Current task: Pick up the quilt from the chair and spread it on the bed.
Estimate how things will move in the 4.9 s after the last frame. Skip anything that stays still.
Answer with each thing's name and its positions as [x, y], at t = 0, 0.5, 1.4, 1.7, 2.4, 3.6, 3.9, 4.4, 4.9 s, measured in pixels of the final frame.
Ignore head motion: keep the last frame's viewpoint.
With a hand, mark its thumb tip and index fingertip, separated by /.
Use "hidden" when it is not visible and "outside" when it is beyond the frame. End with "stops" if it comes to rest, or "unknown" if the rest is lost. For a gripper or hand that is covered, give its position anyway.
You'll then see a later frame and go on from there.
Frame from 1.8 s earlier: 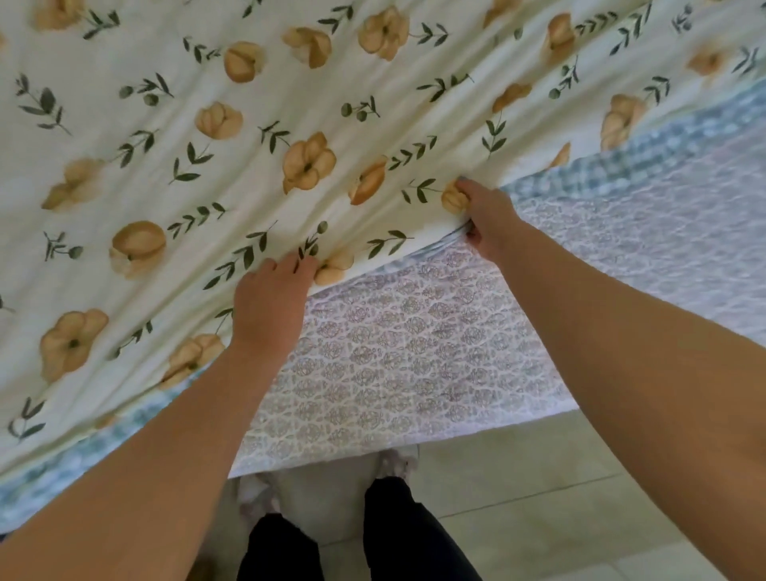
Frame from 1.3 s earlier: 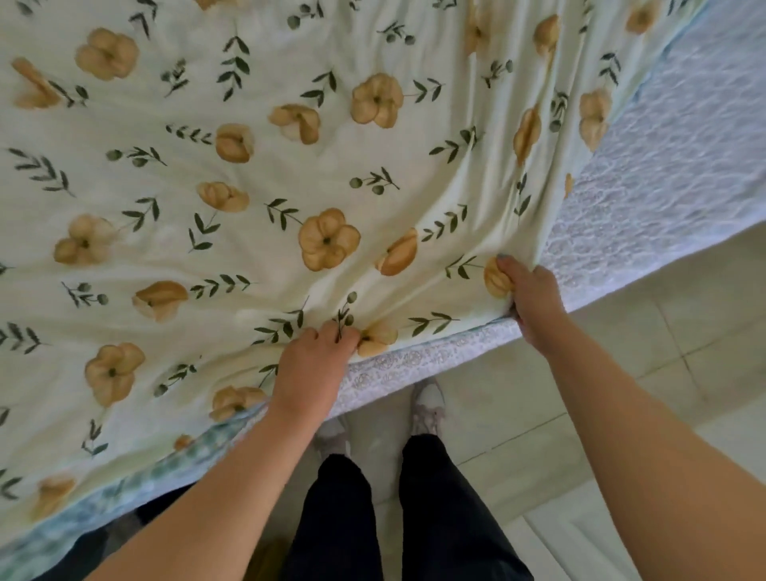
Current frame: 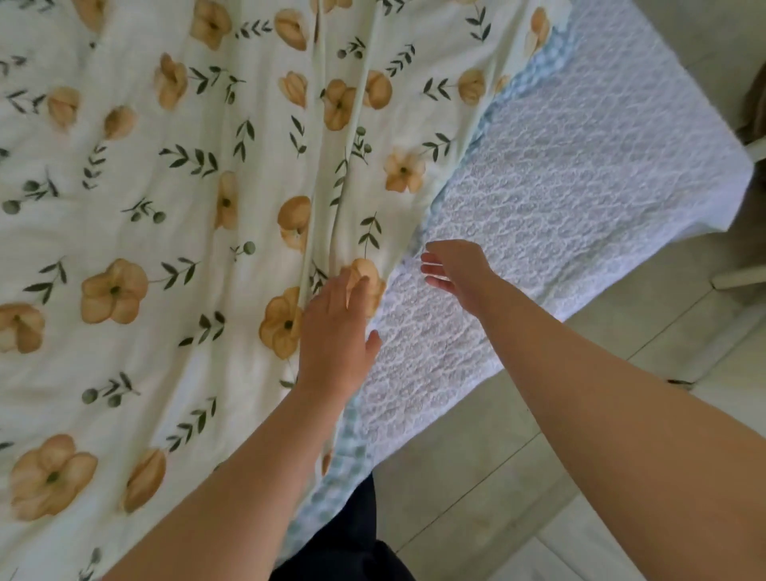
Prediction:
floral quilt with blue checked trim: [209, 228] [265, 147] [428, 168] [459, 173] [503, 98] [462, 102] [479, 106] [556, 87] [509, 123]
left hand: [372, 338]/[358, 286] [397, 272]/[368, 213] [512, 311]/[517, 296] [547, 326]/[542, 299] [620, 165]/[623, 125] [639, 120]/[627, 106] [669, 62]/[644, 84] [747, 124]/[757, 128] [700, 202]/[683, 206]
right hand: [425, 250]/[426, 254] [429, 114]/[433, 145] [591, 212]/[586, 225] [614, 232]/[626, 235] [640, 106]/[632, 110] [613, 11]/[600, 14] [664, 52]/[647, 57] outside outside

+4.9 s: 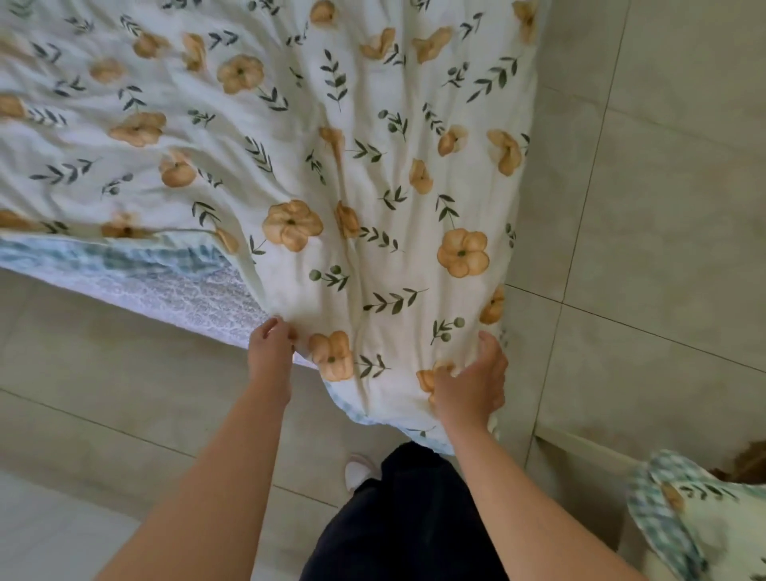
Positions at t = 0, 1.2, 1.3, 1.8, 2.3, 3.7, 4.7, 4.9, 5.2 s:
floral quilt with blue checked trim: [305, 162] [308, 194] [295, 187] [295, 187] [295, 187] [295, 187] outside outside outside
left hand: [290, 335]/[296, 333] [181, 343]/[118, 312] [232, 354]/[174, 307] [526, 403]/[529, 387] [596, 231]/[608, 232] outside outside outside outside
right hand: [445, 367]/[483, 336] [268, 322]/[269, 318] [332, 316]/[325, 313] [575, 347]/[560, 347] [699, 182]/[675, 191] outside outside outside outside

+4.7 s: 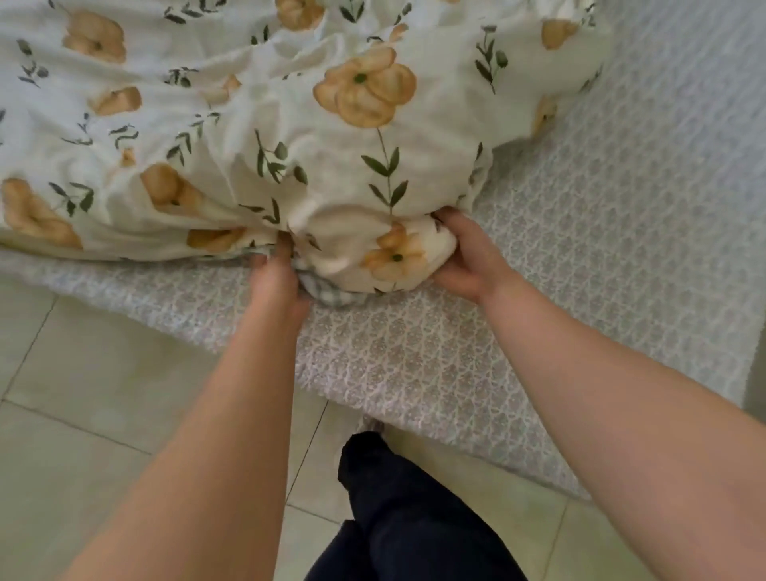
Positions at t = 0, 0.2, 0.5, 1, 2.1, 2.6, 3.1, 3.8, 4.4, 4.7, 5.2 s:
floral quilt with blue checked trim: [287, 126] [287, 148] [300, 177] [299, 184] [188, 75] [219, 120] [289, 175] [399, 245] [445, 285] [436, 266] [436, 266]
left hand: [289, 231]/[286, 232] [293, 315]/[268, 324] [350, 416]/[331, 409] [466, 448]/[438, 422] [263, 180]/[189, 203] [301, 184]/[282, 214] [481, 364]/[461, 359] [695, 480]/[673, 465] [707, 527]/[657, 567] [750, 492]/[748, 476] outside
right hand: [430, 212]/[410, 212] [438, 271]/[422, 270] [457, 379]/[456, 368] [528, 373]/[509, 388] [300, 152]/[279, 85] [418, 93]/[423, 138] [545, 129]/[517, 163] [731, 277]/[710, 277] [759, 385]/[760, 377] outside outside

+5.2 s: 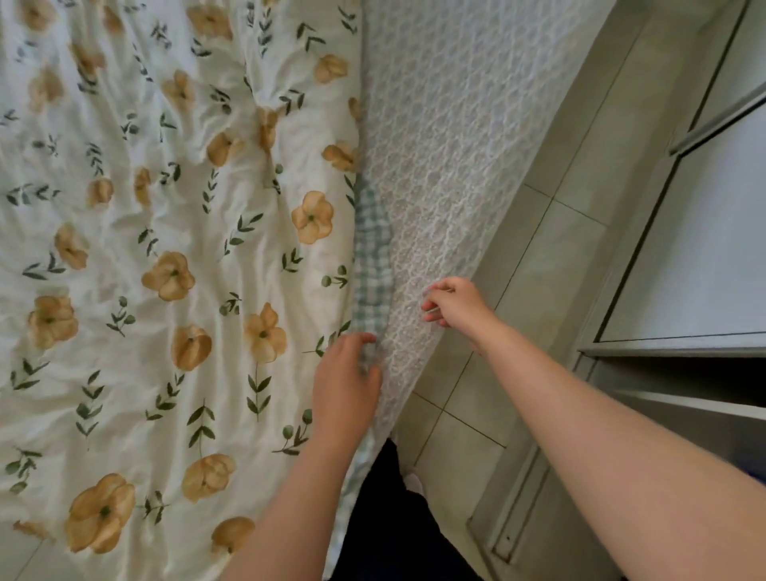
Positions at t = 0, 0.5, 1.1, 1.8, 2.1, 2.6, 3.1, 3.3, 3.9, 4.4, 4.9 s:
floral quilt with blue checked trim: [180, 276] [180, 276] [210, 199] [112, 151] [128, 183] [135, 176] [189, 132] [253, 95] [356, 56] outside outside
left hand: [376, 364]/[376, 337] [360, 239]/[334, 199] [354, 139]/[308, 94] [178, 104]/[137, 71] [267, 136]/[200, 109] [211, 126]/[214, 122] [339, 89]/[326, 88] [404, 103]/[399, 96] [495, 144]/[492, 134] [533, 24]/[519, 15] outside
right hand: [432, 291]/[424, 294] [389, 168]/[382, 170] [342, 13]/[338, 47] outside [204, 26]/[216, 9] [273, 19]/[271, 30] outside outside [509, 25]/[522, 25] outside outside

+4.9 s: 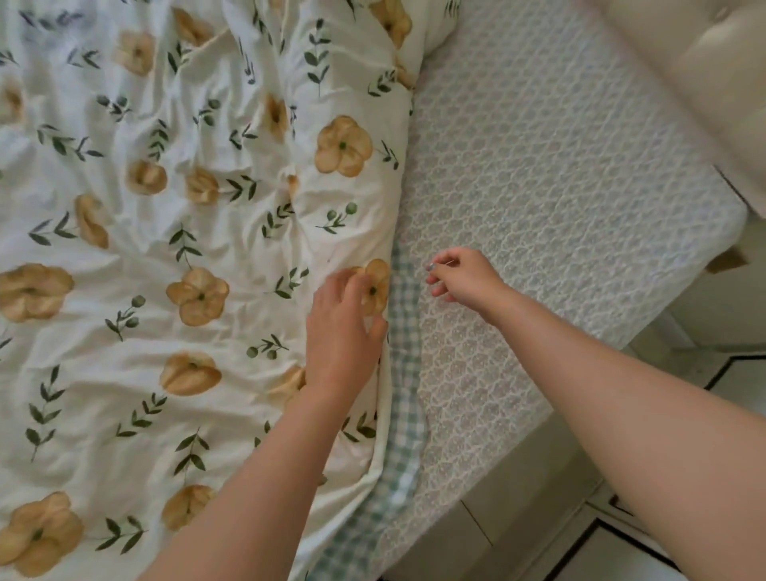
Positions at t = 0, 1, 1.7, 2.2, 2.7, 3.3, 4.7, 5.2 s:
floral quilt with blue checked trim: [197, 264] [202, 151] [50, 88] [105, 163] [62, 144] [307, 154] [453, 59] [344, 53]
left hand: [377, 314]/[370, 276] [269, 228]/[250, 200] [192, 212]/[164, 188] [231, 242]/[230, 232] [315, 210]/[308, 206] [487, 262]/[495, 250] [500, 113]/[509, 107] [386, 141]/[372, 134]
right hand: [435, 264]/[429, 266] [364, 66]/[371, 99] [206, 35]/[188, 1] [260, 72]/[271, 98] [253, 69]/[268, 111] [554, 122]/[555, 112] [583, 116]/[570, 100] [450, 35]/[455, 45]

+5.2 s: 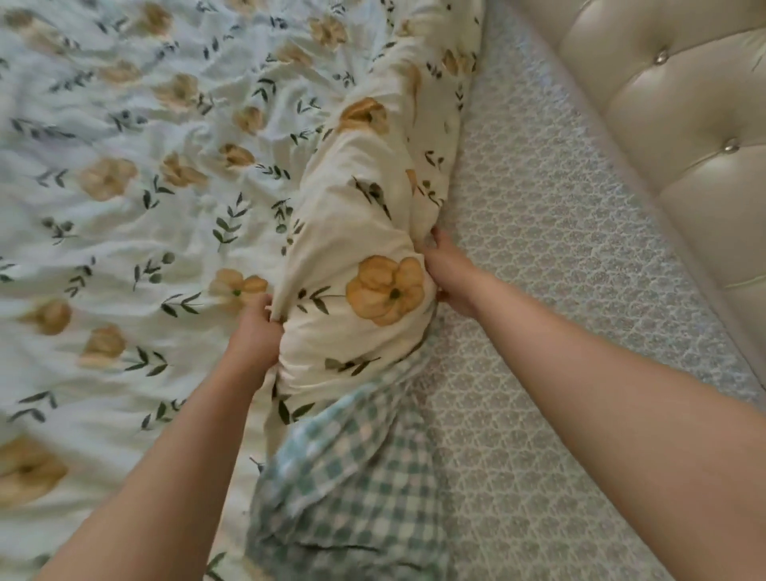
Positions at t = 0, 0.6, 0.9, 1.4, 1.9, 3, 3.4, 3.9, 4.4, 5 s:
floral quilt with blue checked trim: [215, 252] [225, 250] [381, 255] [520, 301] [348, 264] [348, 264] [348, 264] [348, 264] [538, 349] [433, 394]
left hand: [296, 324]/[289, 308] [361, 387]/[356, 349] [607, 447]/[602, 436] [666, 494]/[685, 477] [577, 287]/[569, 247] [492, 238]/[493, 206] [495, 234]/[496, 204] [670, 440]/[637, 377] [646, 505]/[661, 488] outside/[426, 506]
right hand: [391, 229]/[422, 219] [451, 275]/[476, 261] outside [744, 416]/[749, 434] [662, 270]/[649, 264] [566, 137]/[558, 92] [595, 189]/[591, 167] [646, 373]/[644, 339] [756, 436]/outside [585, 478]/[566, 487]

